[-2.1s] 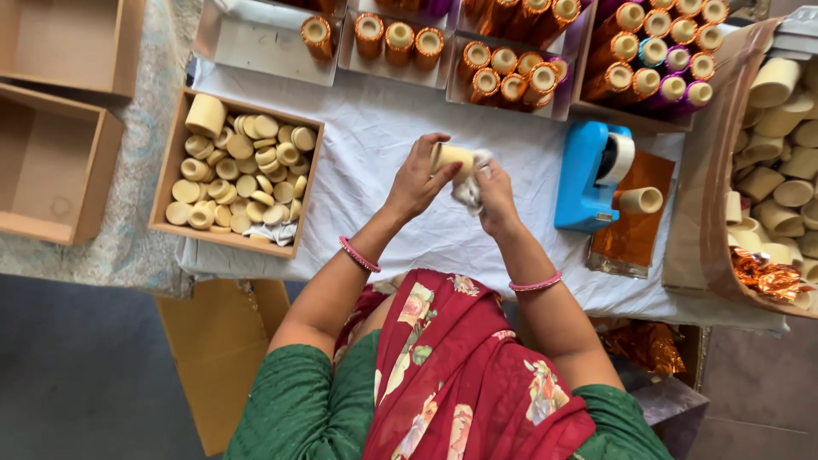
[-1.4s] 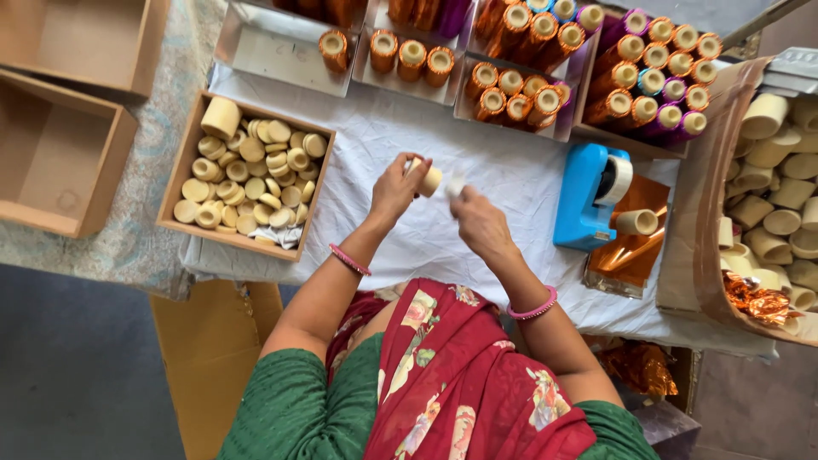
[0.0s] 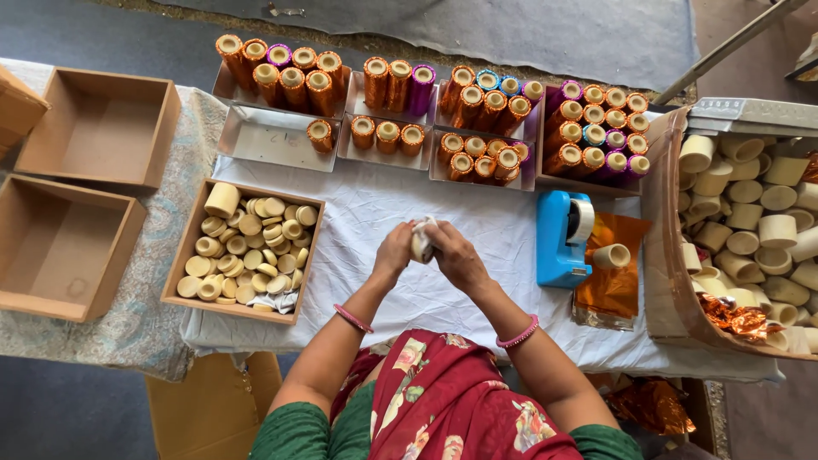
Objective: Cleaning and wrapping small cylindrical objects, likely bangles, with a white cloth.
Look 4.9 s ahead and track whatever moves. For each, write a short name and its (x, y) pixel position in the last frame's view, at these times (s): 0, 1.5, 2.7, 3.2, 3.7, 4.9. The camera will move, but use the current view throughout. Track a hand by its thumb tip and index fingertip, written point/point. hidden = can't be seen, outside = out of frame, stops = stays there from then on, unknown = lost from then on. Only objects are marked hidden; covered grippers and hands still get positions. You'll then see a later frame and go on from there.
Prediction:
cream cylindrical container: (421, 248) (416, 239) hidden (438, 247) stops
small white wiping cloth: (424, 233) (434, 226) hidden (445, 242) stops
left hand: (408, 221)/(418, 232) (408, 219)/(416, 234) (472, 231)/(471, 224) unknown
right hand: (432, 245)/(425, 226) (438, 243)/(433, 233) (459, 233)/(461, 224) (449, 255)/(448, 247) (443, 256)/(447, 239) (446, 251)/(447, 240)

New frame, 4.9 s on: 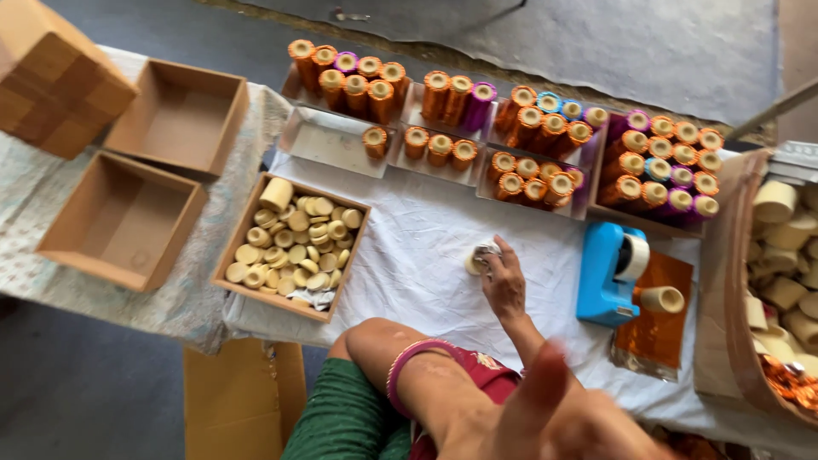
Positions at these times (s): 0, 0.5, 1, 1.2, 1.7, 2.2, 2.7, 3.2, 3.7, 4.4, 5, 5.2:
cream cylindrical container: (476, 262) (476, 262) (476, 262) (476, 262) (471, 258) (466, 255) (463, 239) (455, 255) (468, 254) (472, 242) (478, 257) (475, 260)
small white wiping cloth: (486, 257) (479, 257) (499, 245) (495, 242) (489, 242) (483, 242) (470, 263) (464, 248) (474, 243) (485, 254) (492, 268) (490, 274)
right hand: (483, 266)/(485, 255) (476, 266)/(480, 260) (487, 258)/(498, 244) (486, 253)/(492, 243) (478, 257)/(481, 244) (481, 251)/(478, 239) (481, 244)/(468, 242) (477, 261)/(467, 250) (484, 254)/(482, 236) (491, 251)/(485, 242) (489, 259)/(496, 250) (481, 263)/(487, 251)

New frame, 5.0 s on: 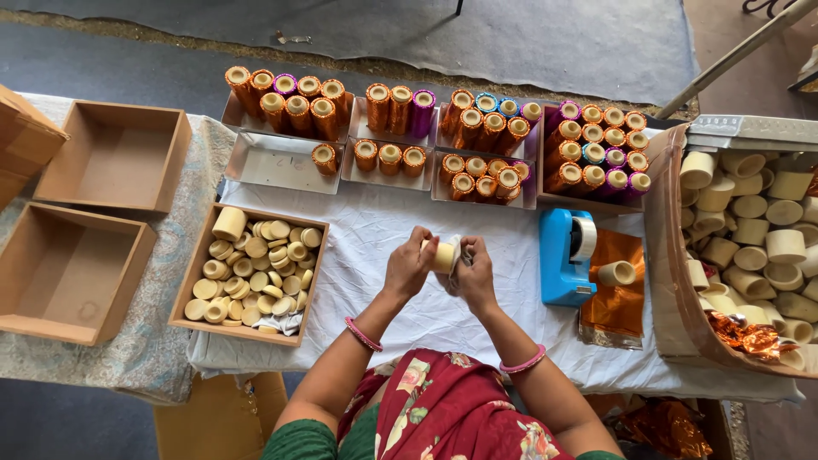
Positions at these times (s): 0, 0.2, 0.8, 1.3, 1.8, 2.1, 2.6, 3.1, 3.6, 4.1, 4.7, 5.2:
cream cylindrical container: (440, 256) (436, 258) (425, 240) (427, 254) (431, 258) (435, 255) (428, 266) (435, 246) (429, 245) (437, 252) (421, 254) (428, 260)
small white wiping cloth: (455, 264) (454, 271) (444, 244) (448, 240) (437, 237) (447, 277) (437, 256) (450, 266) (446, 251) (455, 232) (423, 252) (430, 274)
left hand: (433, 238)/(429, 245) (433, 238)/(426, 240) (423, 226)/(418, 233) (420, 228)/(428, 253) (421, 233)/(434, 252) (432, 243)/(425, 238) (424, 237)/(431, 259) (438, 250)/(425, 229) (434, 261)/(430, 227) (449, 267)/(441, 238) (432, 266)/(428, 241) (431, 270)/(434, 253)
right hand: (452, 257)/(457, 247) (444, 262)/(449, 249) (436, 250)/(435, 242) (449, 259)/(443, 252) (440, 264)/(429, 239) (445, 252)/(433, 254) (445, 261)/(438, 258) (452, 246)/(437, 256) (438, 258)/(445, 250) (454, 236)/(446, 221) (432, 263)/(425, 251) (438, 269)/(433, 261)

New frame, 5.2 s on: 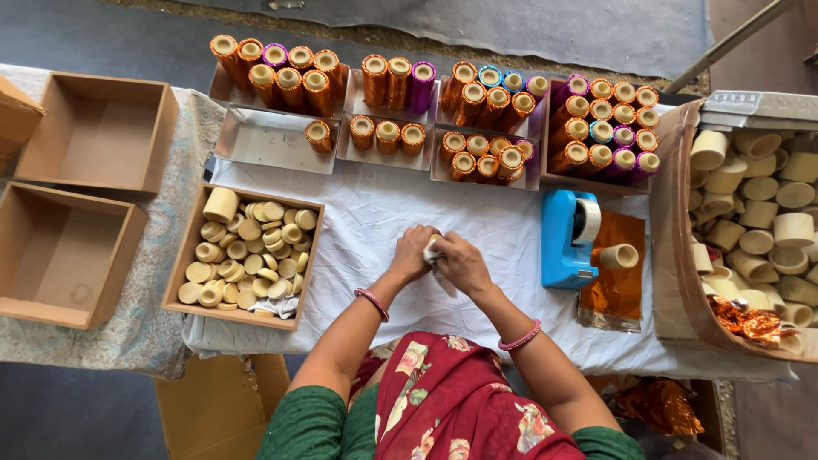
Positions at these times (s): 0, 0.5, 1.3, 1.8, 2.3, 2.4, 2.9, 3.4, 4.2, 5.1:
small white wiping cloth: (433, 258) (439, 241) (435, 249) (441, 246) (438, 245) (438, 245) (441, 248) (431, 250) stops

